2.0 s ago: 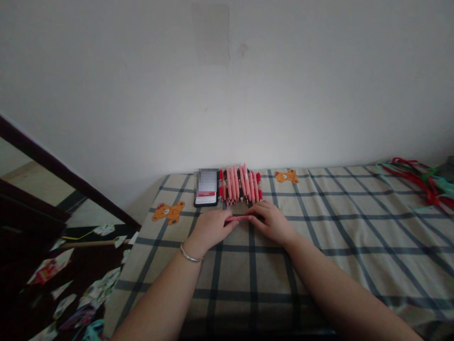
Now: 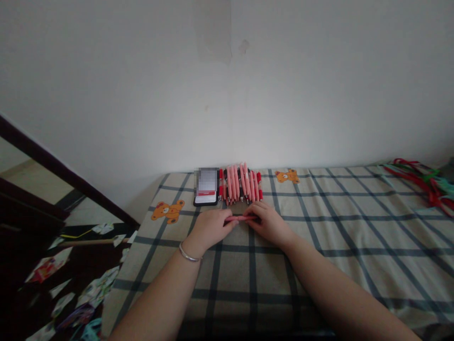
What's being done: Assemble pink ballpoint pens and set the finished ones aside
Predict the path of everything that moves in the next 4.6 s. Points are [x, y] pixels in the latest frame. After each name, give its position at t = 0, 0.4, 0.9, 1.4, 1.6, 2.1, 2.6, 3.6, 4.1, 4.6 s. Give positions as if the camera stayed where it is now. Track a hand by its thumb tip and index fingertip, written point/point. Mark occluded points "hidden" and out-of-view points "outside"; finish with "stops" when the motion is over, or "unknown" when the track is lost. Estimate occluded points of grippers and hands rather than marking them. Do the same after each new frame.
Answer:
pink pen barrel: [233, 218] [233, 218] [234, 218] [231, 217] [230, 217] [227, 216] [226, 216] [224, 214] [224, 214] [228, 218]
pink pen front grip section: [248, 218] [248, 218] [248, 217] [248, 215] [248, 214] [249, 211] [255, 208] [251, 213] stops
left hand: [237, 221]/[229, 224] [238, 221]/[229, 224] [239, 221]/[229, 225] [241, 217]/[226, 226] [240, 216]/[226, 225] [237, 214]/[224, 224] [235, 214]/[224, 223] [235, 212]/[222, 222] [234, 212]/[223, 221] [238, 217]/[226, 226]
right hand: [246, 220]/[246, 219] [247, 221]/[246, 218] [249, 219]/[247, 217] [249, 215]/[246, 208] [251, 212]/[251, 210] [253, 209]/[254, 208] [258, 203]/[258, 205] [253, 221]/[250, 217] [253, 221]/[251, 213] [252, 219]/[249, 216]

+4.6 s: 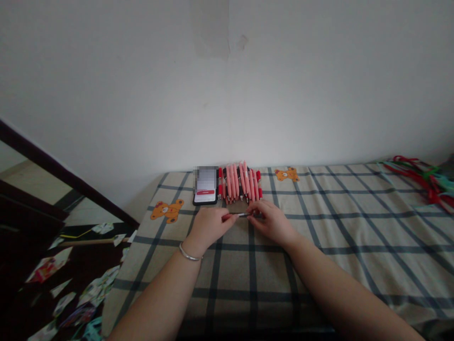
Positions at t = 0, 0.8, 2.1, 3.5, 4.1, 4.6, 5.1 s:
thin whitish pen refill: [238, 215] [239, 214] [239, 214] [253, 207] [263, 210] [262, 218] [259, 209]
right hand: [251, 217]/[248, 215] [259, 208]/[259, 207] [260, 211]/[255, 200] [255, 209]/[256, 207] [260, 201]/[263, 203] [258, 209]/[259, 209] [259, 210]/[260, 209]

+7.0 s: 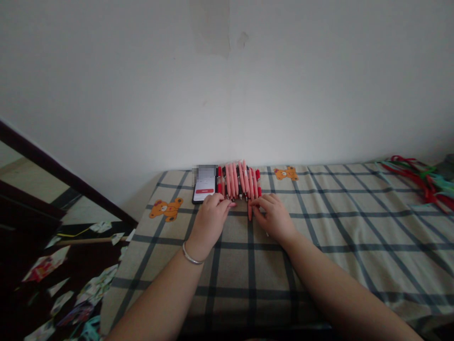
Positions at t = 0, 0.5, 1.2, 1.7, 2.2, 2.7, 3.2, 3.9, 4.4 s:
pink pen front grip section: [250, 210] [249, 212] hidden hidden hidden hidden hidden hidden [241, 214]
left hand: [232, 207]/[233, 204] [227, 208]/[232, 205] [224, 210]/[227, 207] [220, 210]/[218, 213] [222, 212]/[225, 211] [219, 209]/[221, 208] [225, 209]/[230, 205] [229, 211]/[231, 214] [228, 212]/[231, 213]
right hand: [254, 208]/[249, 206] [252, 210]/[247, 208] [245, 218]/[234, 210] [243, 220]/[234, 209] [243, 221]/[234, 209] [244, 219]/[235, 209] [246, 218]/[236, 206] [244, 217]/[237, 211] [243, 216]/[240, 213]

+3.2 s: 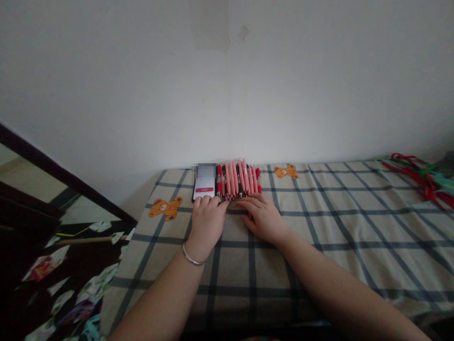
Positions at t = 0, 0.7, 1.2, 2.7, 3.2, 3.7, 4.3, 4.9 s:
left hand: [225, 208]/[230, 203] [228, 210]/[231, 213] [228, 211]/[231, 212] [236, 213]/[237, 211] [235, 212]/[236, 211] [238, 214]/[238, 213] [240, 216]/[238, 213] [223, 211]/[218, 208]
right hand: [246, 216]/[236, 204] [244, 216]/[237, 210] [243, 215]/[240, 212] [248, 212]/[247, 212] stops

